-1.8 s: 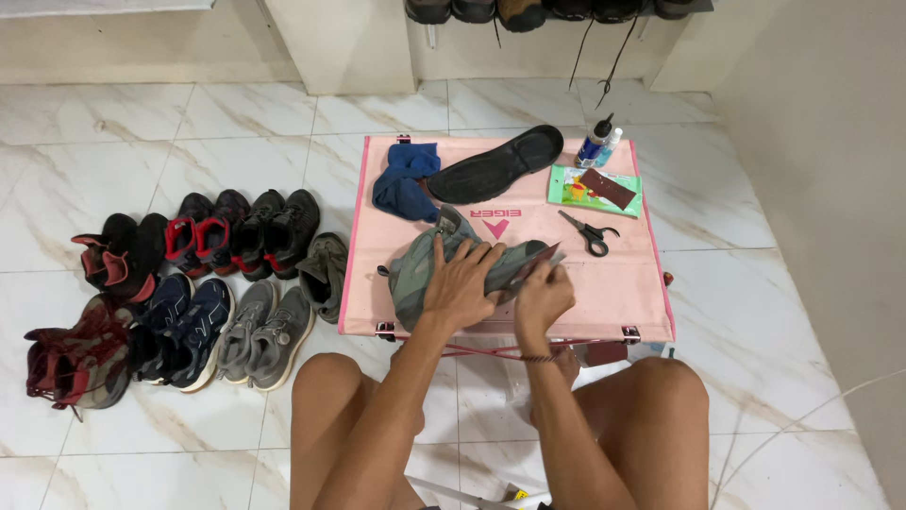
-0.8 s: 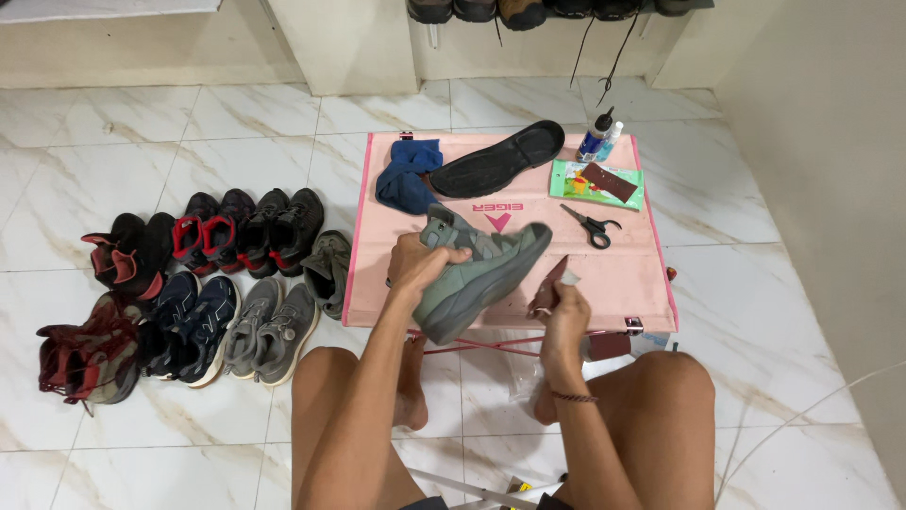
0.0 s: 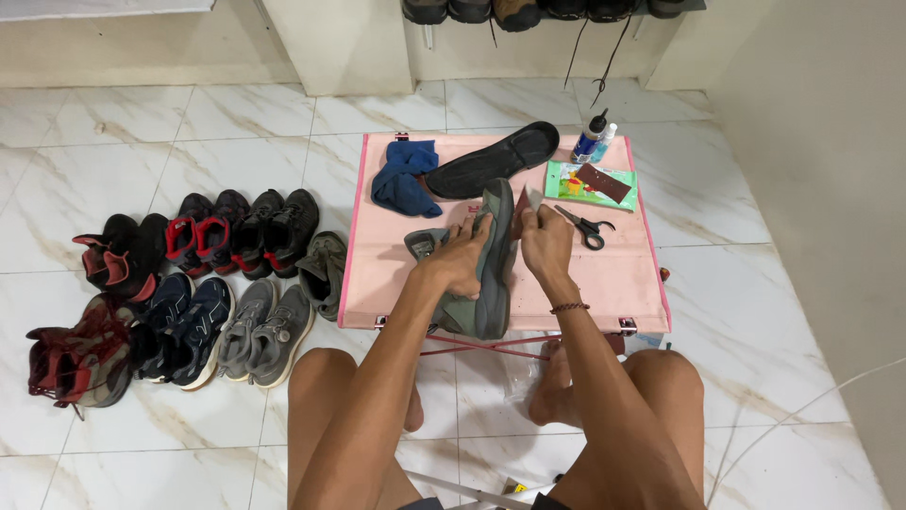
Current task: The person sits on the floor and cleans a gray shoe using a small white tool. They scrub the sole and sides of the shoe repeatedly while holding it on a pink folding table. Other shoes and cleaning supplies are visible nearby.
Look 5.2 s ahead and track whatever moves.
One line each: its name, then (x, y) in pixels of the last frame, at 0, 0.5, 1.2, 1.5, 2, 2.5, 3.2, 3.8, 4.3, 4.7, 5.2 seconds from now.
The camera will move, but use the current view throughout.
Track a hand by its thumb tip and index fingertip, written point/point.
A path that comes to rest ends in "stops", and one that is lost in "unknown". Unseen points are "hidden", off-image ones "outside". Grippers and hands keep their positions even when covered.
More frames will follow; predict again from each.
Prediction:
folded brown and white sandpaper: (524, 210) (503, 199) (506, 205) (495, 198) (496, 223) (500, 222) (499, 197) (497, 200) (497, 230) (500, 198) (496, 190)
left hand: (474, 301)/(488, 212) (479, 299)/(484, 213) (469, 298)/(480, 214) (469, 296)/(478, 230) (470, 297)/(484, 230) (471, 297)/(483, 243) (476, 293)/(487, 254) (474, 290)/(483, 257) stops
right hand: (529, 209)/(527, 227) (510, 204)/(514, 220) (507, 206)/(513, 222) (505, 211)/(505, 220) (498, 238)/(499, 250) (502, 233)/(504, 247) (504, 203)/(511, 221) (499, 209)/(506, 228) (498, 243)/(503, 262) (502, 206)/(506, 221) (498, 195)/(504, 210)

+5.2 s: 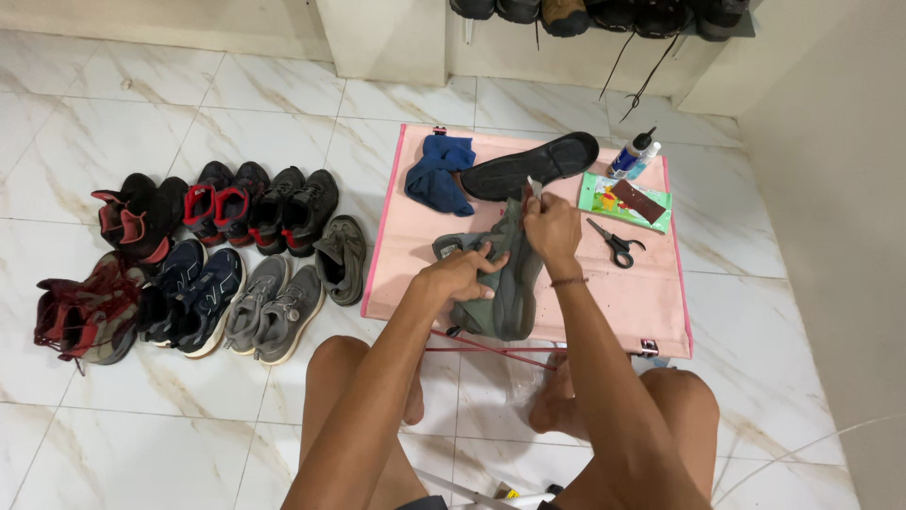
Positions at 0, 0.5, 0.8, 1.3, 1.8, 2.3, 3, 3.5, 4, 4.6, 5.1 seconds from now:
folded brown and white sandpaper: (531, 194) (529, 193) (521, 238) (532, 205) (527, 279) (527, 254) (533, 237) (529, 257) (528, 295) (539, 287) (552, 215)
left hand: (495, 294)/(508, 266) (493, 293)/(505, 263) (496, 296)/(504, 266) (493, 290)/(503, 260) (500, 298)/(515, 265) (501, 294)/(510, 264) (498, 309)/(511, 266) (501, 349)/(514, 266) (499, 341)/(517, 267) stops
right hand: (533, 200)/(536, 215) (534, 199)/(536, 214) (520, 251)/(523, 268) (533, 216)/(533, 235) (534, 285)/(535, 308) (531, 261)/(527, 283) (535, 242)/(534, 266) (533, 263)/(532, 286) (528, 303)/(523, 325) (542, 291)/(534, 308) (553, 217)/(548, 235)

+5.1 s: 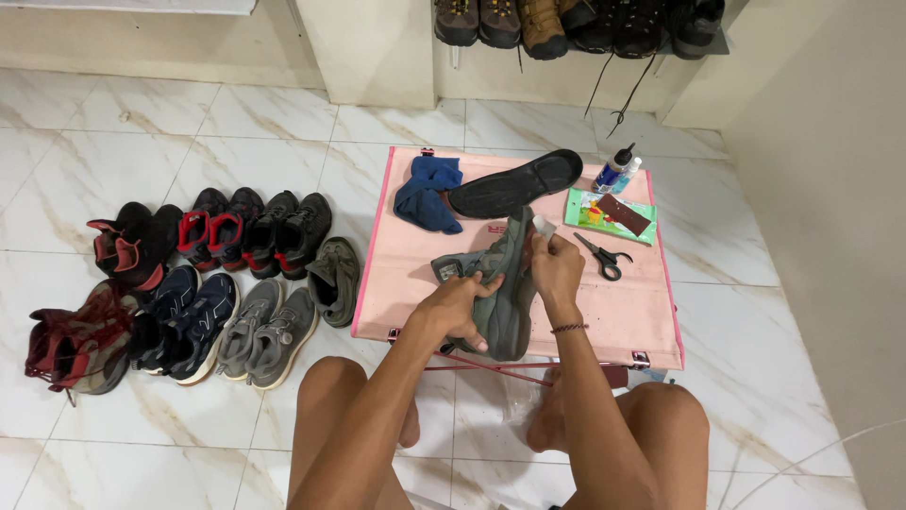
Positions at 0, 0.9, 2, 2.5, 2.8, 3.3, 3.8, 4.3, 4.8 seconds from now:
folded brown and white sandpaper: (538, 232) (514, 280) (524, 352) (527, 297) (520, 353) (524, 273) (533, 273) (525, 272) (539, 262)
left hand: (486, 356)/(500, 282) (487, 352)/(500, 285) (483, 349)/(504, 280) (480, 348)/(505, 283) (463, 341)/(509, 281) (477, 348)/(497, 289) stops
right hand: (539, 235)/(534, 252) (516, 289)/(517, 309) (525, 357)/(525, 381) (524, 302)/(521, 313) (515, 344)/(534, 376) (524, 281)/(521, 297) (531, 284)/(527, 302) (524, 280)/(523, 296) (539, 273)/(535, 292)

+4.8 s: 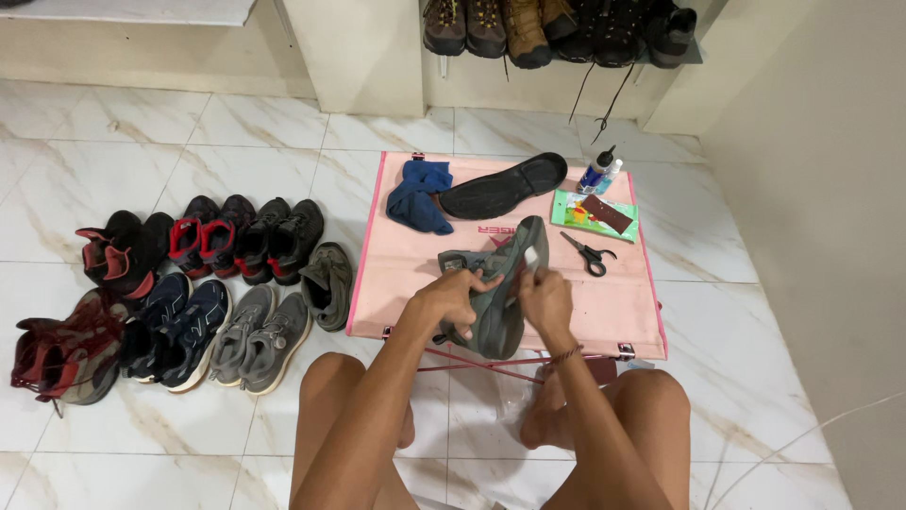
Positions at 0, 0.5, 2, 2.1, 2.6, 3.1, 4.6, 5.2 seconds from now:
gray-green high-top shoe: (503, 289) (501, 287) (502, 285) (500, 285) (500, 286) (503, 290) (506, 265) (518, 272)
folded brown and white sandpaper: (528, 262) (531, 267) (499, 329) (517, 292) (517, 328) (529, 338) (554, 227) (536, 200)
left hand: (476, 341)/(494, 286) (477, 343)/(495, 286) (475, 334)/(501, 282) (474, 330)/(502, 279) (472, 331)/(504, 277) (520, 264)/(504, 227) (530, 270)/(483, 217) (547, 281)/(517, 230)
right hand: (529, 273)/(525, 292) (528, 278)/(526, 295) (495, 337)/(496, 351) (515, 305)/(513, 315) (517, 334)/(518, 368) (527, 349)/(523, 371) (547, 235)/(549, 254) (543, 213)/(540, 231)

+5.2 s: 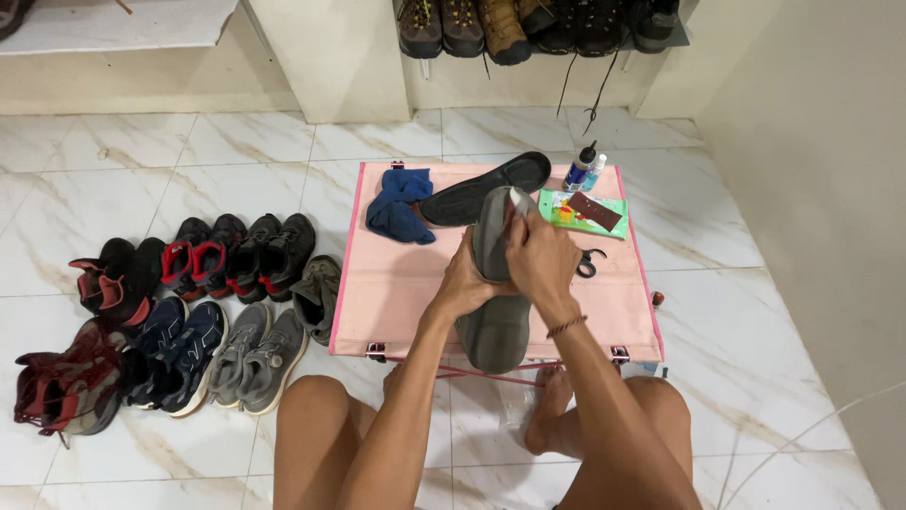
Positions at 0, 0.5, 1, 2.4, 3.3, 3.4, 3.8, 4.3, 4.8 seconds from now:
folded brown and white sandpaper: (514, 205) (535, 188) (530, 222) (538, 209) (531, 206) (526, 208) (541, 201) (529, 193) (510, 198)
left hand: (529, 289)/(497, 237) (531, 300)/(507, 241) (525, 306)/(500, 250) (526, 310)/(505, 256) (522, 308)/(501, 257) (527, 307)/(503, 255) (527, 306)/(504, 253) (522, 305)/(498, 256) (519, 303)/(495, 253)
right hand: (521, 219)/(521, 237) (537, 197)/(544, 221) (533, 237)/(542, 262) (538, 221)/(547, 247) (531, 218)/(539, 242) (527, 222)/(535, 247) (550, 204)/(555, 228) (532, 202)/(541, 226) (514, 211)/(527, 236)

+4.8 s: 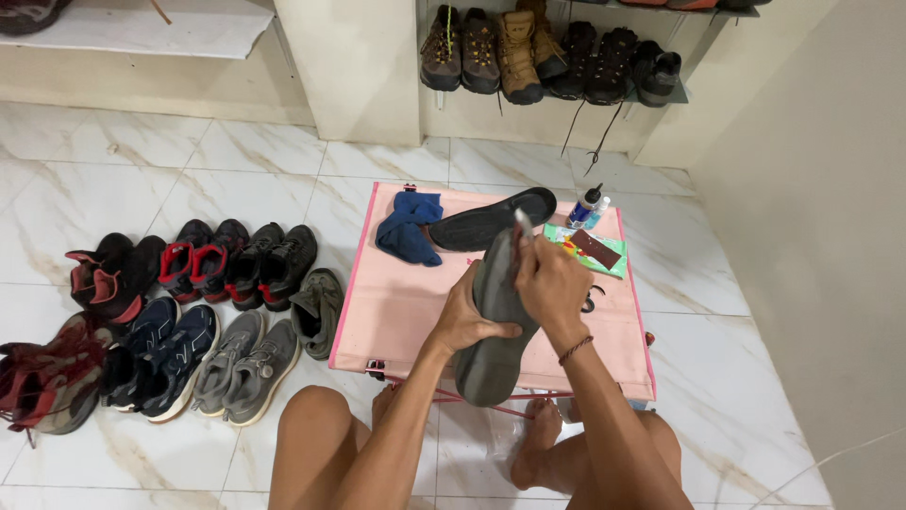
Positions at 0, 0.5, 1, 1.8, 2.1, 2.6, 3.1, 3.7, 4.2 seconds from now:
folded brown and white sandpaper: (521, 228) (507, 240) (546, 228) (540, 228) (530, 223) (509, 225) (494, 239) (509, 207) (518, 244)
left hand: (524, 330)/(504, 279) (525, 331)/(504, 278) (526, 338)/(508, 284) (526, 331)/(516, 286) (523, 326)/(505, 298) stops
right hand: (524, 241)/(535, 265) (510, 256)/(520, 281) (552, 235)/(553, 258) (542, 234)/(552, 264) (532, 233)/(545, 253) (516, 238)/(530, 257) (500, 256)/(517, 273) (516, 217)/(529, 238) (523, 258)/(536, 280)

